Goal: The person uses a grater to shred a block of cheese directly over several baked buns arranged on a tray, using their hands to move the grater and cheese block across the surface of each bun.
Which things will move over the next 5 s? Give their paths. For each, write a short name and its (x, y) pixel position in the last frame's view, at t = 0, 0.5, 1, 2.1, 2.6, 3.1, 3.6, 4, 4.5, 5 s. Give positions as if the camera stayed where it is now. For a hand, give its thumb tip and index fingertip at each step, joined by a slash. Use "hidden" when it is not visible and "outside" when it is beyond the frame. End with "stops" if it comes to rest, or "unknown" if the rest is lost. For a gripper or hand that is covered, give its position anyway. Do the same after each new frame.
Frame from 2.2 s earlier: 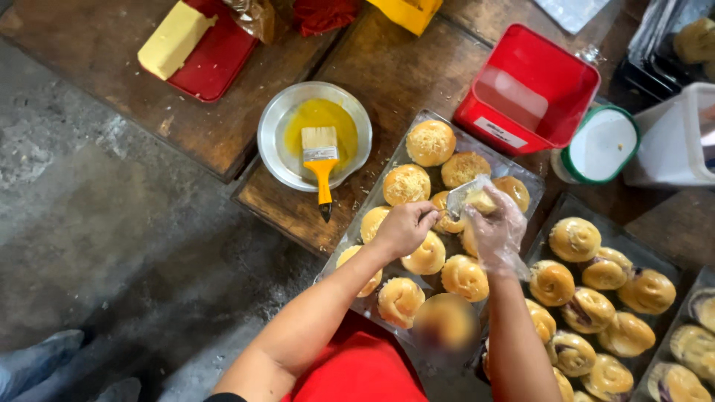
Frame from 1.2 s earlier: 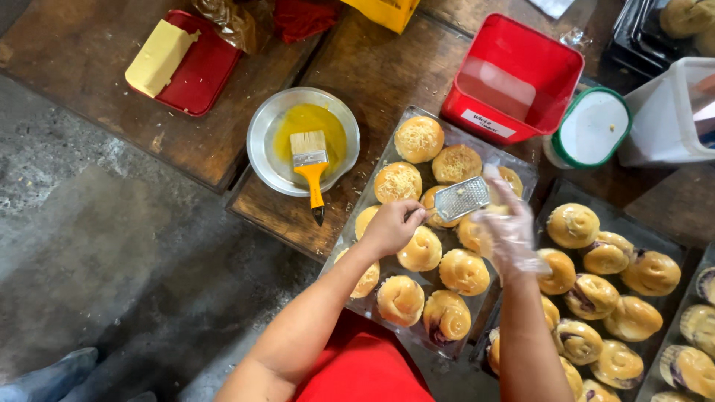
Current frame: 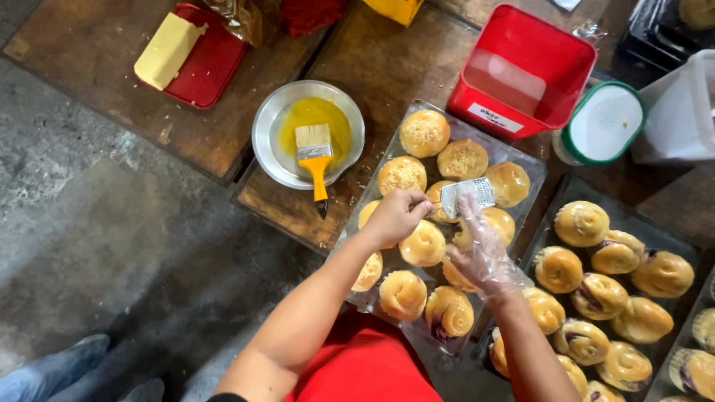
small metal hand grater: (467, 197) (464, 189) (469, 174) (466, 178) (459, 171) (451, 196) (433, 238) (430, 261) (421, 256) (415, 253)
small piece of cheese: hidden hidden (522, 203) (487, 179) (501, 176) (514, 244) (486, 263) (434, 274) (439, 249) (442, 237)
left hand: (429, 207)/(431, 209) (433, 199)/(434, 200) (428, 187)/(430, 190) (433, 192)/(432, 190) (427, 187)/(426, 188) (425, 199)/(423, 197) (400, 267)/(401, 267) (403, 291)/(405, 287) (396, 279)/(398, 278) (392, 277)/(393, 275)
right hand: (452, 247)/(466, 187) (452, 238)/(479, 186) (503, 199)/(516, 184) (466, 178)/(482, 160) (479, 178)/(494, 164) (517, 252)/(529, 233) (506, 271)/(496, 249) (424, 284)/(430, 259) (429, 257)/(437, 235) (438, 242)/(440, 224)

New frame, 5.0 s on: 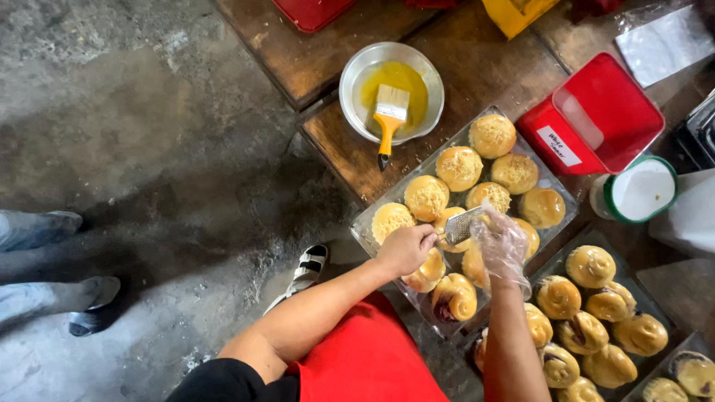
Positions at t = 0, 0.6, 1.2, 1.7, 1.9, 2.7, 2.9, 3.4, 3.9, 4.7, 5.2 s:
small metal hand grater: (465, 224) (470, 222) (476, 220) (474, 222) (478, 221) (492, 204) (480, 212) (473, 230) (431, 280) stops
small piece of cheese: (485, 222) (492, 222) (477, 228) (492, 220) (513, 218) (550, 225) (494, 219) (498, 237) (454, 273) (463, 277) (461, 278)
left hand: (437, 238)/(435, 239) (439, 235)/(438, 236) (442, 234)/(440, 234) (443, 235)/(443, 234) (442, 232)/(442, 232) (454, 214)/(450, 216) (456, 221)/(454, 221) (435, 242)/(434, 241) (402, 289)/(405, 287) (396, 289)/(397, 290) (396, 290)/(398, 290)
right hand: (479, 226)/(487, 210) (480, 223)/(488, 209) (467, 226)/(471, 217) (483, 221)/(493, 204) (504, 215)/(515, 203) (543, 229)/(560, 217) (495, 222)/(506, 210) (493, 244)/(492, 231) (446, 272)/(450, 260) (453, 277)/(459, 267) (451, 280)/(461, 267)

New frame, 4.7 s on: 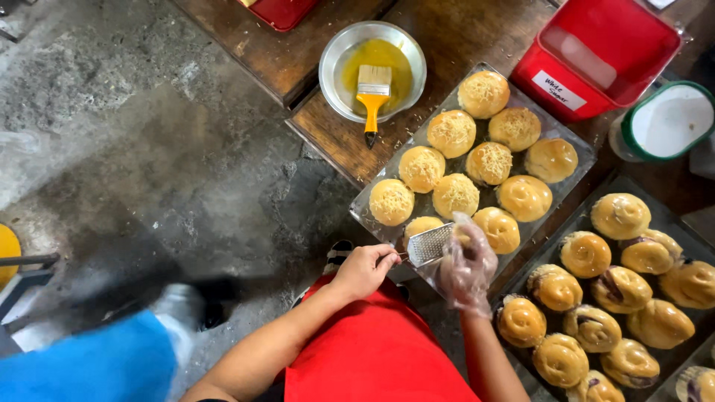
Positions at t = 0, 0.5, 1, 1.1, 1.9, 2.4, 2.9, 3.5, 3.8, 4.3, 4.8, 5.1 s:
small metal hand grater: (431, 243) (427, 244) (424, 244) (428, 243) (437, 223) (438, 234) (428, 233) (448, 214) (439, 220) (504, 185) (592, 142) (586, 135)
small piece of cheese: (461, 237) (453, 235) (445, 235) (454, 234) (515, 232) (465, 236) (449, 226) (532, 225) (444, 227) (535, 207) (598, 145) (603, 129)
left hand: (394, 257)/(396, 259) (392, 258)/(396, 258) (394, 258)/(398, 257) (394, 258)/(398, 257) (392, 241)/(396, 243) (398, 243)/(400, 244) (399, 245)/(403, 243) (398, 225)/(401, 229) (401, 227)/(404, 229) (455, 192)/(457, 196) (555, 156)/(552, 161) (557, 147)/(556, 152)
right hand: (452, 238)/(456, 227) (444, 239)/(450, 223) (437, 237)/(440, 221) (447, 235)/(454, 220) (507, 239)/(521, 217) (454, 237)/(465, 218) (440, 231)/(448, 212) (540, 242)/(544, 215) (457, 220)/(446, 221) (558, 215)/(551, 190) (594, 152)/(599, 136) (590, 135)/(600, 116)

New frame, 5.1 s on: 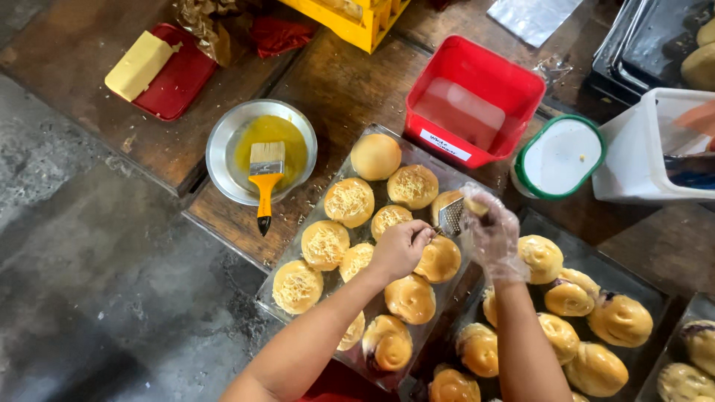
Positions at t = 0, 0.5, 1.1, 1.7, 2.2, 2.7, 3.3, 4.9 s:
small metal hand grater: (455, 217) (453, 210) (456, 207) (462, 204) (468, 194) (463, 202) (467, 207) (456, 213)
small piece of cheese: (475, 205) (466, 210) (464, 205) (503, 194) (498, 194) (482, 191) (492, 205) hidden
left hand: (429, 232)/(433, 233) (431, 228)/(432, 229) (433, 227)/(433, 227) (428, 225)/(430, 226) (432, 218)/(434, 218) (431, 223)/(433, 223) (430, 220)/(432, 221) (420, 228)/(418, 226)
right hand: (465, 211)/(469, 193) (457, 217)/(461, 200) (452, 210)/(463, 189) (512, 195)/(512, 180) (499, 202)/(507, 181) (477, 199)/(487, 176) (492, 213)/(501, 191) unknown

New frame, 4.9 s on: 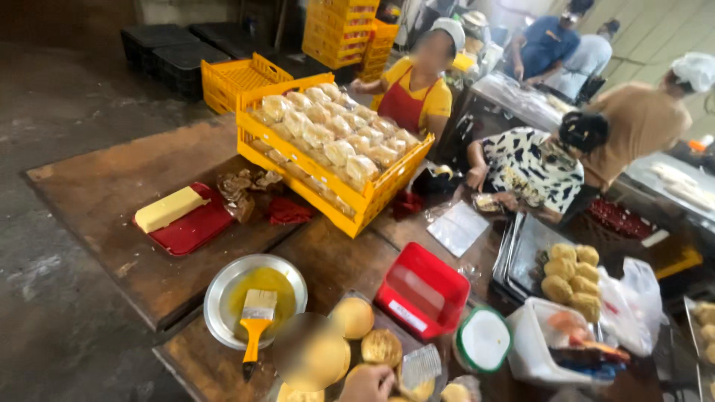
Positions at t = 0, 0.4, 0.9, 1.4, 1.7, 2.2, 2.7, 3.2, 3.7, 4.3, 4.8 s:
small metal hand grater: (421, 365) (391, 346) (394, 381) outside outside outside outside outside outside outside outside
left hand: (392, 378)/(389, 378) (357, 370)/(358, 381) (362, 398)/(365, 401) outside outside outside outside outside outside outside outside

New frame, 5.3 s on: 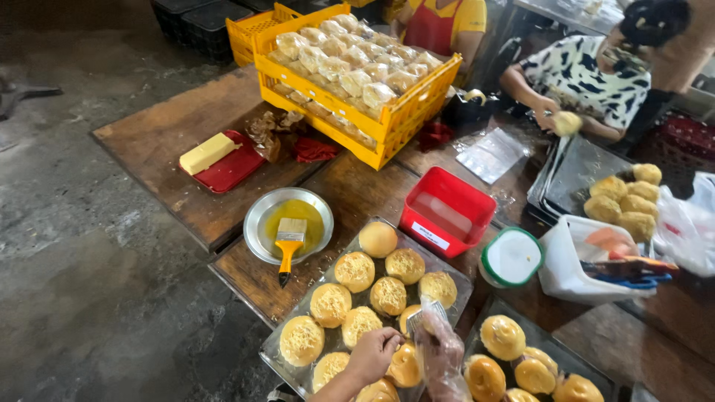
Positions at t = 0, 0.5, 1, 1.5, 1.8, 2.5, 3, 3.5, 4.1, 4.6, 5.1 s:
small metal hand grater: (423, 319) (427, 322) (429, 316) (420, 323) (424, 323) (430, 323) (436, 322) (436, 322) (437, 325) (430, 322) (435, 319)
small piece of cheese: (430, 326) (448, 316) (442, 320) (435, 325) (438, 325) hidden hidden hidden hidden hidden hidden
right hand: (420, 328)/(427, 312) (443, 318)/(451, 302) (430, 327)/(430, 323) (428, 322)/(430, 310) (431, 325)/(438, 310) (437, 339)/(448, 304) (426, 357)/(425, 319) (420, 350)/(446, 314) (423, 355)/(429, 318) (427, 348)/(431, 311) (419, 353)/(421, 319)

